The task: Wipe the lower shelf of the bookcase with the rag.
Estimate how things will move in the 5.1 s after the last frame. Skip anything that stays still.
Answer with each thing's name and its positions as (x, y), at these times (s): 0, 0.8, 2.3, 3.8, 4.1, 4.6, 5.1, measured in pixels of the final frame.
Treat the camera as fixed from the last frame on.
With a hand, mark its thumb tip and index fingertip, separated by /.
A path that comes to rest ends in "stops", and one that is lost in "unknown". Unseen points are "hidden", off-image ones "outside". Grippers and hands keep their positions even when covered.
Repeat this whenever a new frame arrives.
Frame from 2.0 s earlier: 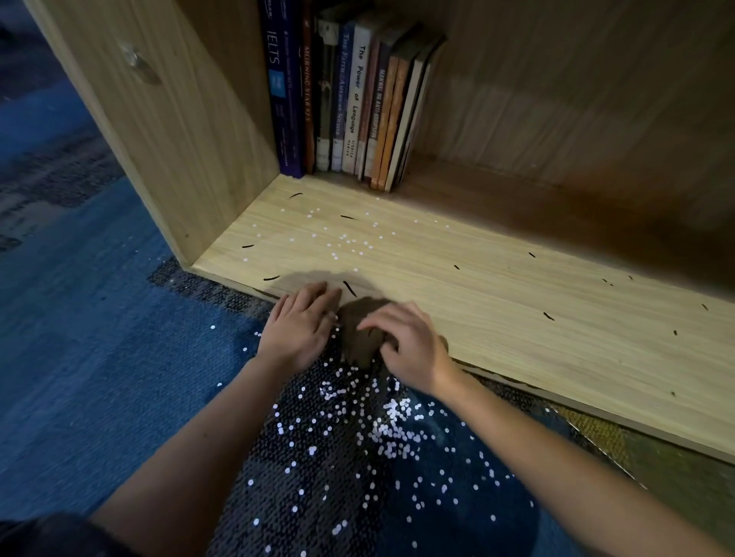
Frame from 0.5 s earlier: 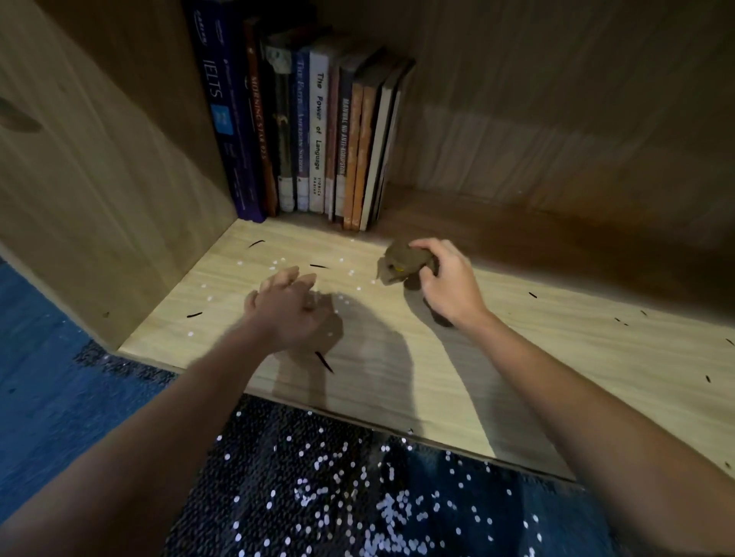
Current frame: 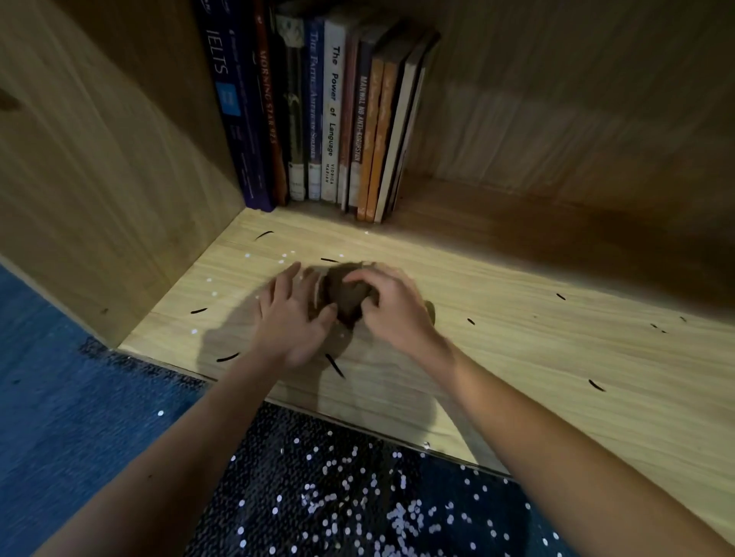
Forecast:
brown rag: (350, 292) (338, 311) (305, 382) (306, 241) (221, 289) (236, 319) (208, 405)
left hand: (340, 299)/(319, 264) (322, 383)/(287, 322) (257, 334)/(256, 281) (245, 310)/(227, 249) (181, 273)/(182, 227) (150, 376)/(178, 330) (170, 379)/(185, 346)
right hand: (368, 294)/(343, 274) (357, 321)/(321, 308) (338, 393)/(295, 363) (319, 249)/(305, 226) (243, 301)/(216, 291) (270, 329)/(221, 314) (253, 416)/(193, 407)

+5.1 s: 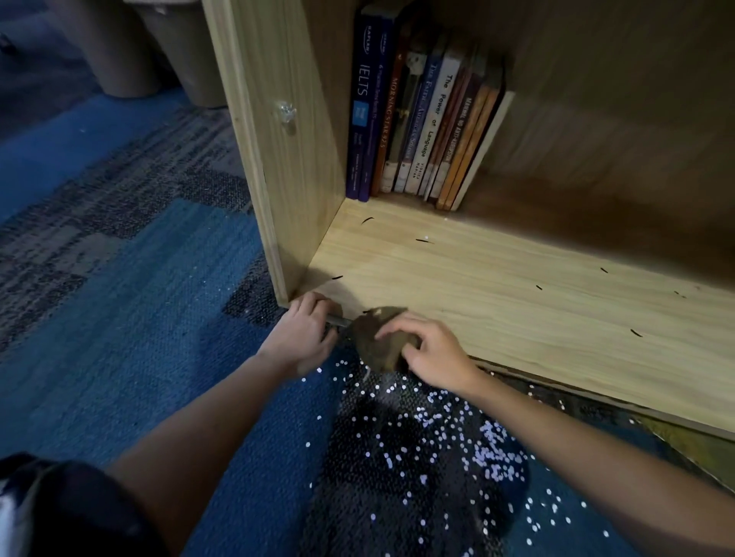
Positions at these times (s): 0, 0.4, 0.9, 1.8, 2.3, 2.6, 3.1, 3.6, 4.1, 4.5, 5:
brown rag: (379, 338) (372, 353) (397, 307) (417, 333) (400, 360) (404, 360) (478, 312) (440, 377) (469, 392) (466, 383) (467, 379)
left hand: (338, 323)/(335, 303) (332, 315)/(330, 294) (359, 299)/(358, 277) (417, 355)/(431, 328) (393, 371)/(412, 345) (413, 357)/(428, 330) (430, 304)/(419, 273) (387, 307)/(395, 296) (395, 324)/(405, 311) (393, 336)/(405, 313) (393, 336)/(402, 313)
right hand: (407, 347)/(375, 337) (398, 358)/(366, 350) (421, 317)/(411, 280) (472, 340)/(460, 313) (472, 341)/(461, 313) (471, 340)/(459, 317) (518, 289)/(518, 275) (448, 386)/(437, 361) (455, 379)/(445, 364) (470, 369)/(456, 342) (479, 349)/(467, 349)

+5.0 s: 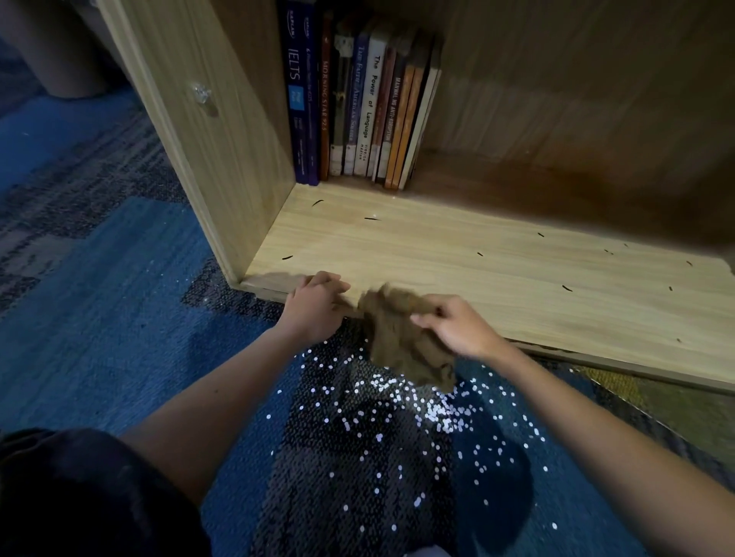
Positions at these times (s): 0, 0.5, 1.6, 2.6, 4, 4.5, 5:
brown rag: (404, 336) (411, 233) (364, 273) (375, 335) (348, 277) (351, 279) (358, 277)
left hand: (339, 307)/(349, 285) (335, 270)/(339, 250) (322, 230)/(328, 217) (320, 315)/(319, 277) (306, 308)/(290, 269) (286, 305)/(279, 273) (286, 303)/(279, 273)
right hand: (413, 308)/(403, 310) (412, 222)/(407, 214) (368, 280)/(362, 283) (382, 330)/(376, 314) (364, 280)/(356, 257) (308, 299)/(311, 271) (335, 286)/(324, 270)

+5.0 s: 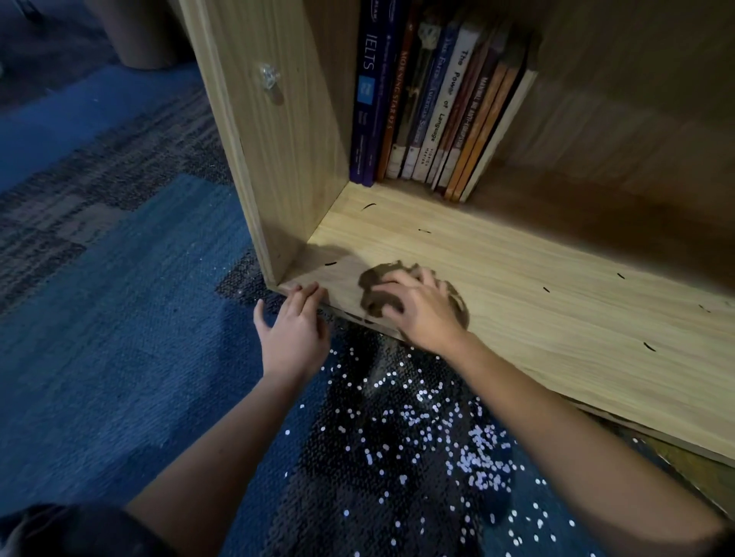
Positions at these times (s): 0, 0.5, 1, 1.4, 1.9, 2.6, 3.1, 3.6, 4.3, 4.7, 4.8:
brown rag: (404, 296) (381, 309) (350, 273) (361, 275) (363, 264) (370, 261) (388, 288) (372, 257) (428, 247) (426, 252) (416, 268)
left hand: (323, 314)/(319, 280) (320, 315)/(319, 280) (323, 291)/(309, 273) (329, 293)/(310, 272) (334, 292)/(308, 261) (334, 293)/(307, 262) (362, 263)/(353, 244) (399, 254)/(373, 210) (440, 254)/(451, 225) (435, 260)/(447, 232) (424, 276)/(442, 244)
right hand: (378, 304)/(368, 283) (358, 322)/(348, 299) (333, 275)/(321, 261) (355, 281)/(333, 275) (347, 265)/(331, 252) (351, 264)/(335, 252) (407, 254)/(401, 228) (461, 259)/(463, 240) stops

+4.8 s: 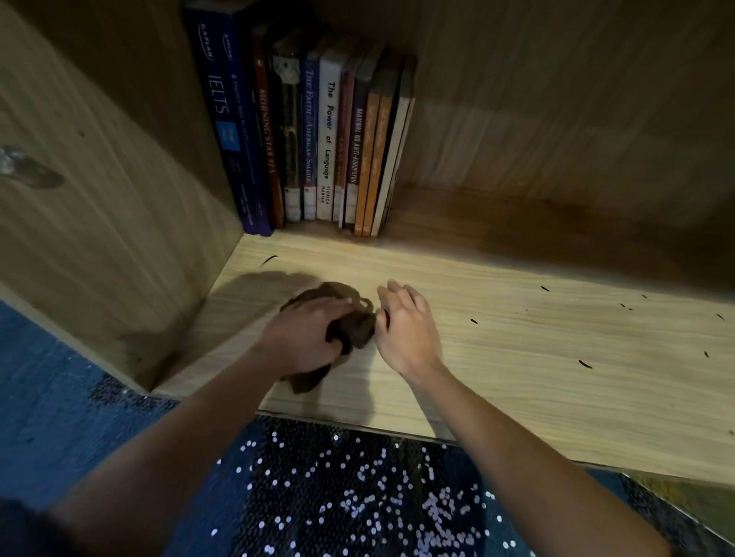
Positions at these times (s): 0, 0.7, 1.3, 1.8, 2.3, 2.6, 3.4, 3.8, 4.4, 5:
brown rag: (328, 327) (256, 265) (253, 308) (246, 289) (282, 322) (323, 355) (447, 388) (522, 495) outside (575, 520)
left hand: (338, 336)/(355, 294) (258, 263)/(243, 220) (267, 301)/(273, 274) (267, 284)/(263, 252) (303, 317)/(308, 283) (343, 351)/(328, 309) (384, 384)/(398, 352) (406, 385)/(417, 365) (415, 403)/(426, 366) (432, 387)/(439, 354)
right hand: (380, 306)/(380, 283) (309, 303)/(320, 276) (306, 303)/(320, 274) (306, 303)/(320, 274) (332, 308)/(323, 281) (418, 351)/(392, 333) (412, 435)/(431, 363) (500, 480)/(479, 445) (513, 532)/(506, 523) (562, 469)/(558, 479)

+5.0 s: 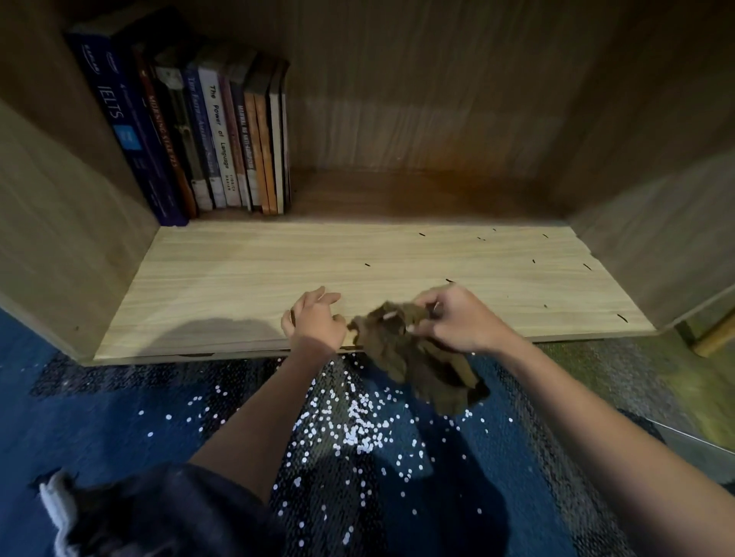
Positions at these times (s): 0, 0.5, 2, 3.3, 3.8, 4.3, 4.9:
brown rag: (418, 356) (405, 306) (395, 356) (459, 285) (458, 310) (461, 298) (449, 253)
left hand: (336, 314)/(340, 291) (343, 290)/(331, 267) (357, 305)/(356, 293) (440, 316)/(414, 279) (439, 334)/(410, 291) (421, 312)/(414, 281) (404, 258)/(392, 245)
right hand: (409, 329)/(404, 333) (389, 313)/(392, 297) (402, 359)/(371, 347) (453, 271)/(455, 263) (454, 319)/(444, 299) (460, 304)/(445, 287) (450, 250)/(442, 244)

